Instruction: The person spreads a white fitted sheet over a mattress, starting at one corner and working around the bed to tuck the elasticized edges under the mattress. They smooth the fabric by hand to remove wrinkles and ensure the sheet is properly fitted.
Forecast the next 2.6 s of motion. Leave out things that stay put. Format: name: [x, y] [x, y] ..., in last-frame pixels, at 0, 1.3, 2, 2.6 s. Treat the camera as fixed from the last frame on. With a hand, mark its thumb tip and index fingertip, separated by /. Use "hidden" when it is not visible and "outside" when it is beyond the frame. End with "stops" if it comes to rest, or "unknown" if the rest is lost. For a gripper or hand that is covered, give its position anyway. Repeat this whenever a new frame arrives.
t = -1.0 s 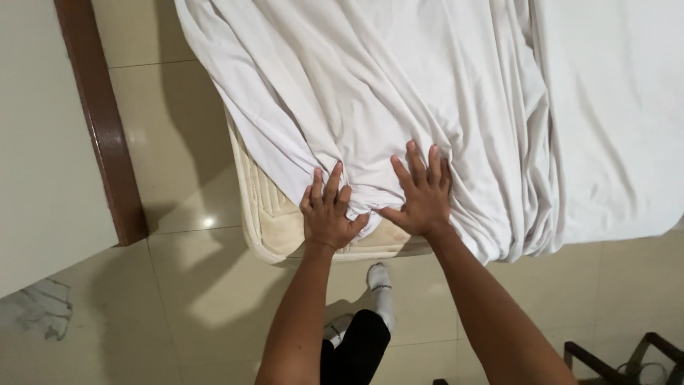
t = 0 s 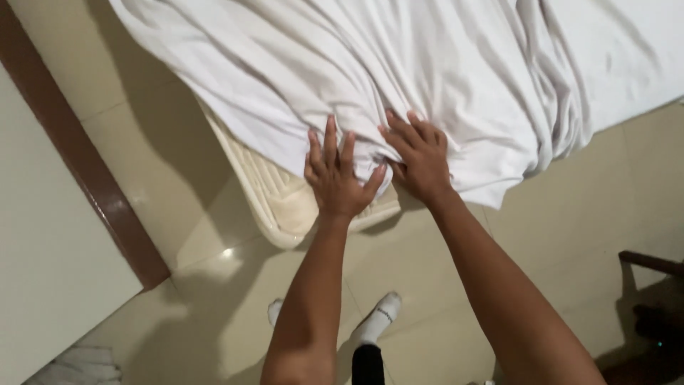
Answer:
white fitted sheet: [411, 86] [447, 50] [429, 46] [435, 43]
left hand: [381, 167]/[349, 132] [275, 206]/[268, 179] [357, 167]/[339, 130] [377, 173]/[370, 133]
right hand: [387, 160]/[380, 128] [297, 197]/[282, 155] [383, 147]/[394, 108] [386, 168]/[394, 121]

